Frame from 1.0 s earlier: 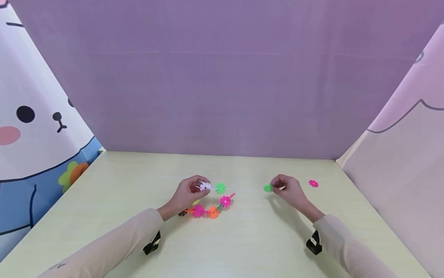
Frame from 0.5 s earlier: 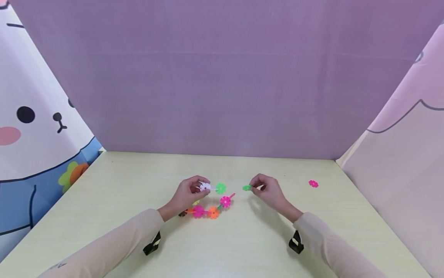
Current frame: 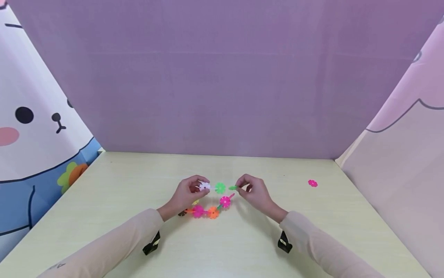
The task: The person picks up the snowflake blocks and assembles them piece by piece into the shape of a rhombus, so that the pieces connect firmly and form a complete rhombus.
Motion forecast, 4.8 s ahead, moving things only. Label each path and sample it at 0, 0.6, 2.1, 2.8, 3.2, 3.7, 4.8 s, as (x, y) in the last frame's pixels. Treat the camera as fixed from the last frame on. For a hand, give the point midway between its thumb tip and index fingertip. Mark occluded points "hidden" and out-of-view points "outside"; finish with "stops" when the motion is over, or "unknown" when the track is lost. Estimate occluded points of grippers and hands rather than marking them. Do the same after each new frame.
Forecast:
left hand: (207, 188) (208, 188) (216, 186) stops

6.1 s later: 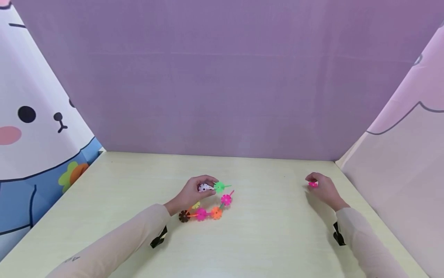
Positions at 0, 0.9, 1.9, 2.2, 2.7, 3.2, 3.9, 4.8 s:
pink snowflake block: (313, 184) (313, 184) (314, 184) (314, 185) (308, 182) (292, 184) (264, 187) (240, 185)
right hand: (307, 183) (314, 186) (312, 185) (313, 184) (308, 180) (293, 182) (264, 185) (239, 183)

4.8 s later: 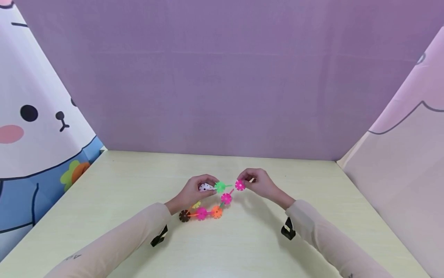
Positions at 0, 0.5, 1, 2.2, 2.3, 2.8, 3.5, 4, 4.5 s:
pink snowflake block: (240, 185) (235, 186) (235, 184) (234, 185) (234, 185) (233, 182) stops
right hand: (240, 182) (235, 183) (233, 181) (233, 181) (233, 181) (231, 179) (232, 186) (228, 192) (227, 191)

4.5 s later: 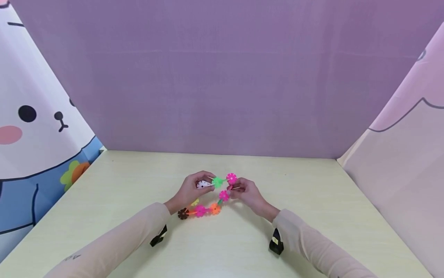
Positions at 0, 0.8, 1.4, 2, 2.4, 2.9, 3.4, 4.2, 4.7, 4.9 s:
multicolored snowflake block assembly: (201, 211) (203, 208) (202, 209) (203, 208) (204, 208) (205, 210) (207, 212) (209, 206) (218, 205) (223, 204)
green snowflake block: (224, 180) (225, 177) (225, 178) (225, 178) (226, 178) (226, 179) (226, 179) (223, 172) (220, 167) (220, 167)
pink snowflake block: (231, 178) (232, 174) (231, 175) (232, 175) (233, 175) (233, 176) (232, 176) (229, 167) (225, 162) (224, 160)
right hand: (227, 190) (228, 185) (227, 184) (226, 179) (226, 180) (227, 181) (226, 180) (223, 185) (226, 180) (228, 179)

